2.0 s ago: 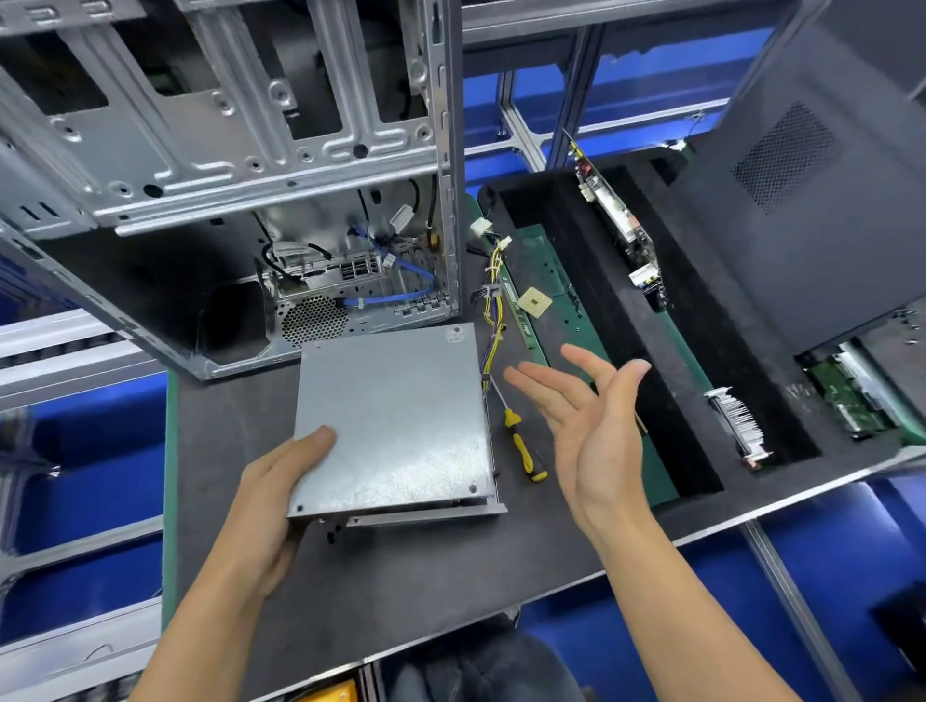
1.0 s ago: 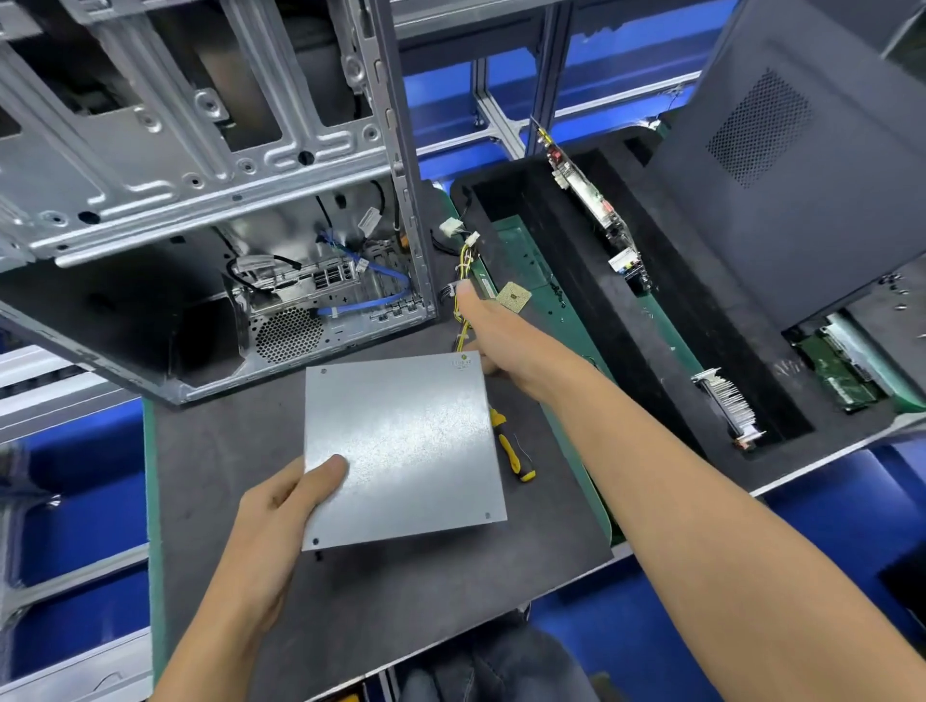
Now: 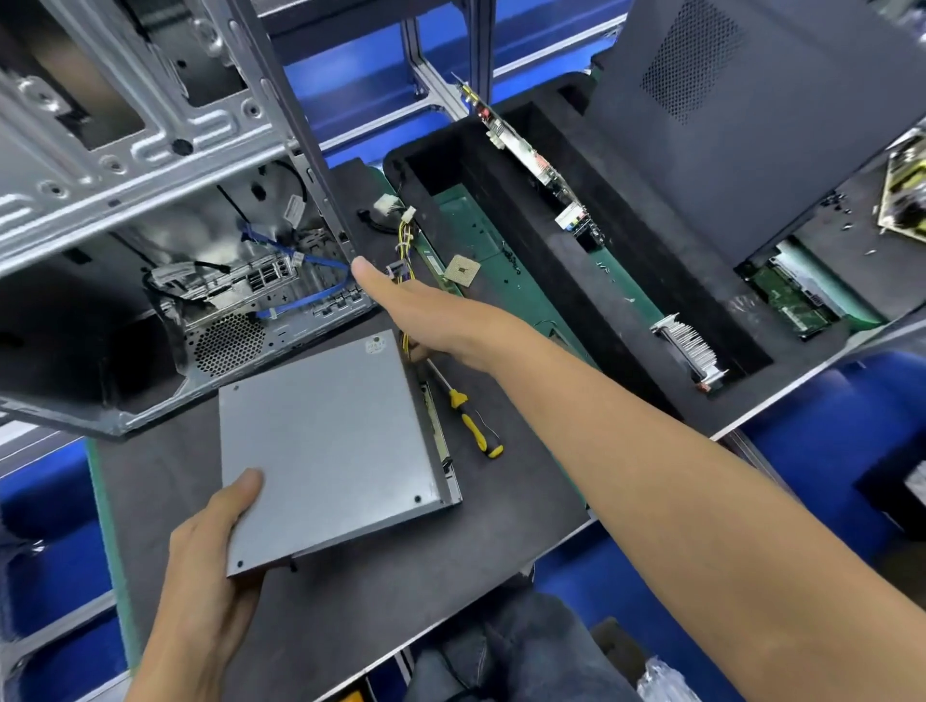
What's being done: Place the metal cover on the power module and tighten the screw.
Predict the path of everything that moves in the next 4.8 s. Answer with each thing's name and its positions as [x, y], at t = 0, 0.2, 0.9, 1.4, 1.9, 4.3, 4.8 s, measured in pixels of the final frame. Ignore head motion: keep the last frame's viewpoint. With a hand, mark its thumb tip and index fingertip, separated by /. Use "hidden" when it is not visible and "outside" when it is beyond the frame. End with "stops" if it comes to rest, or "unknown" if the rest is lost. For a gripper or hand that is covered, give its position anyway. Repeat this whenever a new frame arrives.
power module with silver metal cover: [328, 449] [330, 447] [339, 445] [341, 444] [342, 446] [330, 445] [358, 450]
left hand: [259, 478]/[285, 486] [261, 473]/[289, 477] [262, 474]/[282, 468] [262, 474]/[285, 465] [272, 474]/[293, 480] [250, 431]/[283, 421] [245, 434]/[261, 423]
right hand: [348, 253]/[383, 288] [349, 251]/[382, 289] [358, 262]/[386, 294] [357, 266]/[389, 292] [362, 290]/[386, 319] unknown

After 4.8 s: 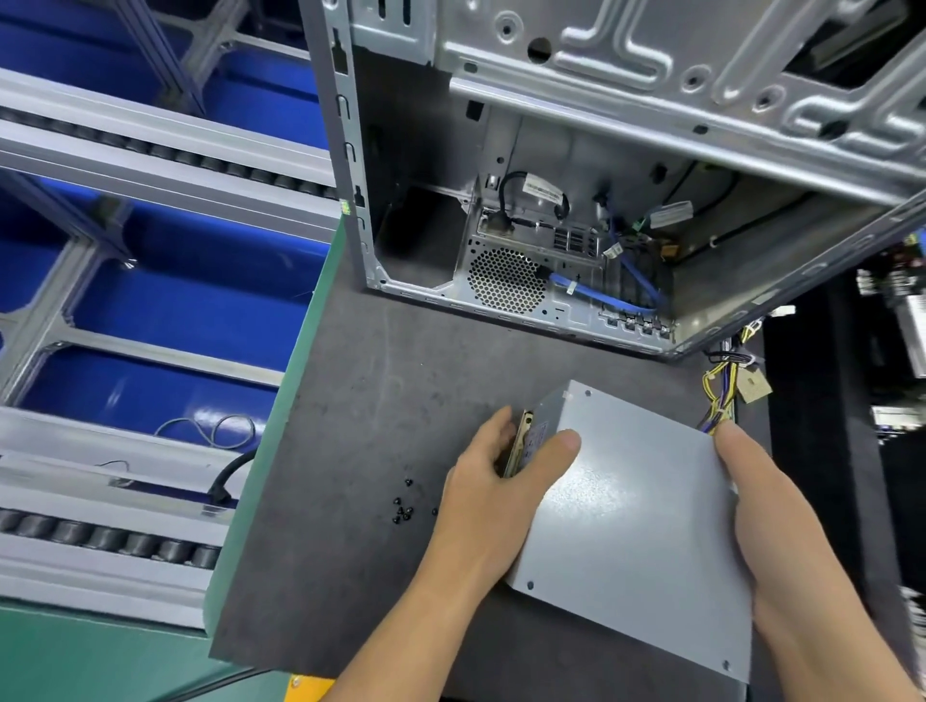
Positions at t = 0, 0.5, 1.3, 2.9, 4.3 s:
power module with silver metal cover: [639, 524] [630, 520] [630, 520] [627, 525] [617, 522]
left hand: [582, 436]/[516, 393] [567, 438]/[519, 408] [567, 438]/[529, 422] [568, 416]/[530, 429] [549, 420]/[519, 472]
right hand: [709, 423]/[693, 416] [702, 422]/[669, 452] [746, 453]/[686, 458] [724, 488]/[716, 540] [711, 486]/[692, 551]

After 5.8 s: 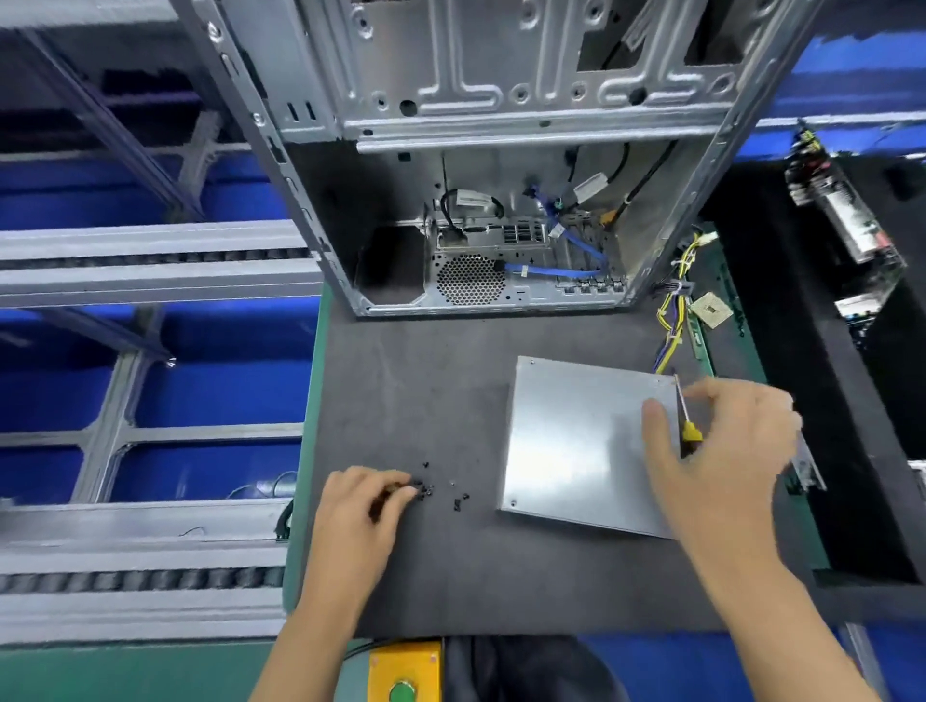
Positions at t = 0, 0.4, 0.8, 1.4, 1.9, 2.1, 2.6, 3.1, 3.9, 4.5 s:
yellow and gray screwdriver: [692, 433] [692, 433] [718, 440] [691, 393] [679, 406] [676, 407] [673, 409] [663, 409] [614, 423] [606, 431]
small black screw: hidden hidden hidden hidden hidden hidden hidden [466, 455] [501, 429] [491, 446]
left hand: [407, 495]/[407, 485] [420, 489]/[418, 477] [415, 480]/[420, 479] [454, 492]/[455, 482] [458, 488]/[464, 482] [470, 506]/[472, 502] [458, 542]/[465, 534] [470, 455]/[466, 446] [477, 442]/[483, 435] [489, 461]/[488, 445]
right hand: [654, 403]/[681, 398] [691, 454]/[713, 449] [713, 456]/[721, 460] [703, 415]/[705, 395] [687, 427]/[688, 407] [686, 431]/[688, 408] [684, 433]/[689, 411] [674, 428]/[677, 407] [647, 397]/[614, 413] [641, 400]/[607, 420]

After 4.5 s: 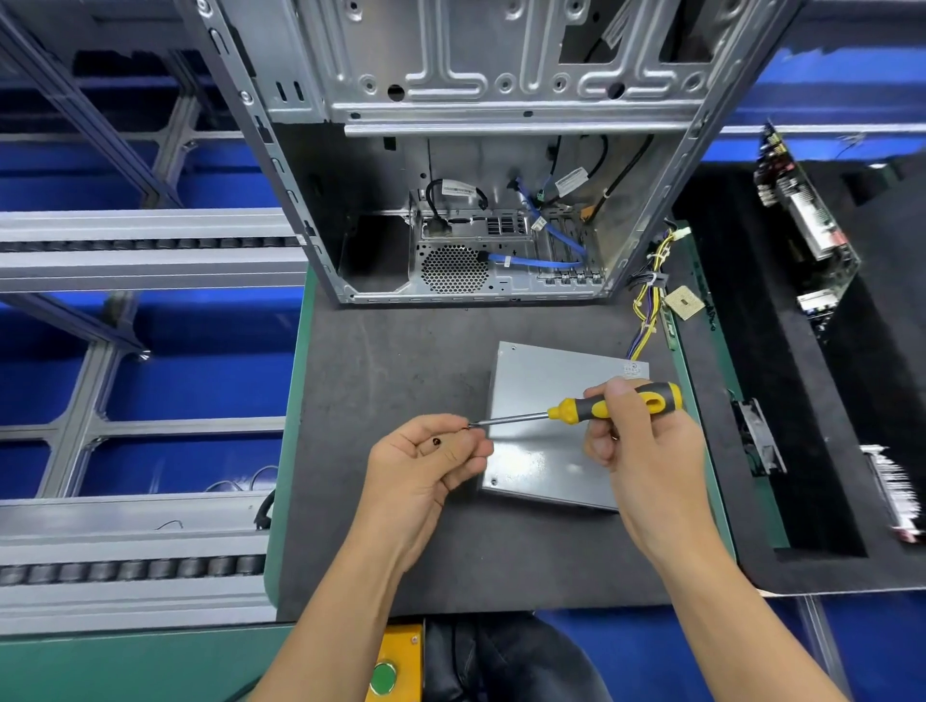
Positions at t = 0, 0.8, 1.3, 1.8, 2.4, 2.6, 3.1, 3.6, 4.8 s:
yellow and gray screwdriver: [582, 410] [579, 404] [592, 411] [604, 424] [629, 352] [702, 336] [737, 366] [599, 423] [523, 441]
small black screw: [472, 426] [483, 443] [500, 434] [508, 455] [537, 361] [617, 320] [628, 361] [509, 475] hidden
left hand: [470, 440]/[469, 425] [495, 458]/[482, 445] [487, 441]/[485, 452] [493, 463]/[494, 442] [411, 408]/[404, 468] [480, 280]/[464, 388] [428, 354]/[421, 416] [488, 483]/[473, 432] [488, 478]/[483, 480]
right hand: [614, 379]/[583, 400] [555, 398]/[566, 400] [585, 392]/[586, 405] [586, 406]/[593, 416] [626, 328]/[625, 344] [692, 313]/[686, 328] [729, 341]/[729, 353] [573, 416]/[593, 416] [483, 463]/[511, 428]

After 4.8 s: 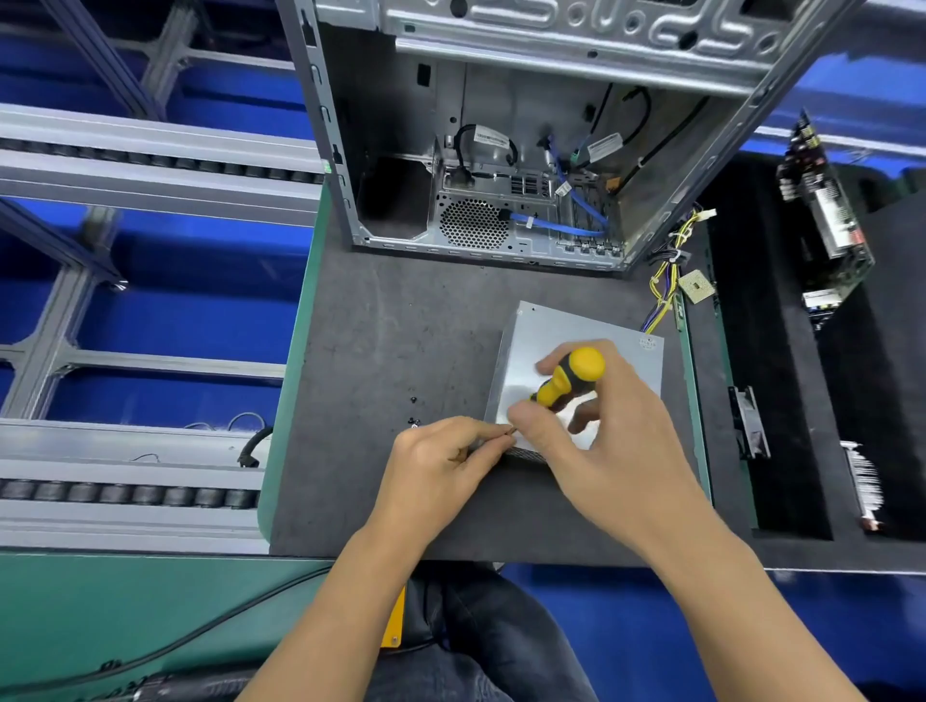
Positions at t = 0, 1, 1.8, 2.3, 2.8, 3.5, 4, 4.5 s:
yellow and gray screwdriver: [556, 388] [551, 422] [549, 434] [587, 411] [581, 414] [559, 430] [564, 417] [557, 427]
left hand: [497, 431]/[492, 433] [506, 439]/[508, 420] [510, 440]/[509, 426] [507, 432]/[508, 420] [511, 433]/[511, 427] [514, 442]/[516, 430] stops
right hand: [514, 405]/[543, 375] [555, 416]/[574, 420] [521, 408]/[538, 419] [586, 420]/[595, 411] [574, 419]/[580, 409] [535, 398]/[565, 402] [567, 413]/[564, 400] [531, 402]/[550, 411]

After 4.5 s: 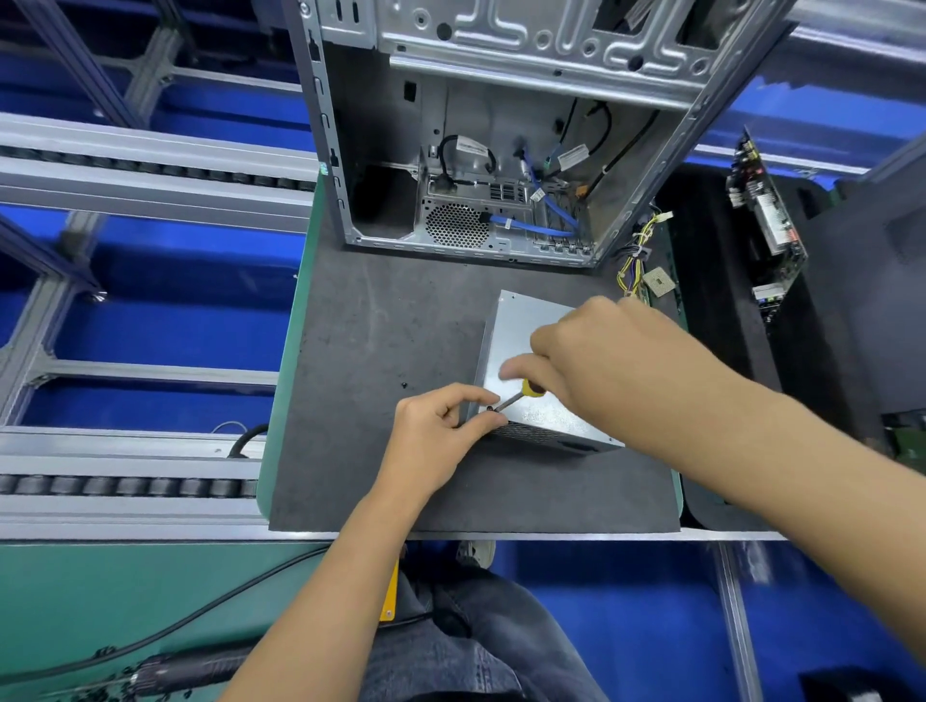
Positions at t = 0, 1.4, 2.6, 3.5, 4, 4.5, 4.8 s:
yellow and gray screwdriver: [535, 386] [565, 376] [529, 371] [594, 328] [561, 338] [553, 334] [561, 324]
left hand: [503, 409]/[501, 396] [493, 406]/[494, 403] [494, 411]/[491, 387] [434, 356]/[446, 354] [458, 343]/[467, 335] [462, 336]/[464, 325] [471, 335]/[471, 328]
right hand: [512, 365]/[529, 374] [554, 363]/[583, 369] [509, 370]/[539, 351] [603, 315]/[597, 342] [573, 331]/[565, 349] [562, 321]/[555, 343] [562, 311]/[572, 340]

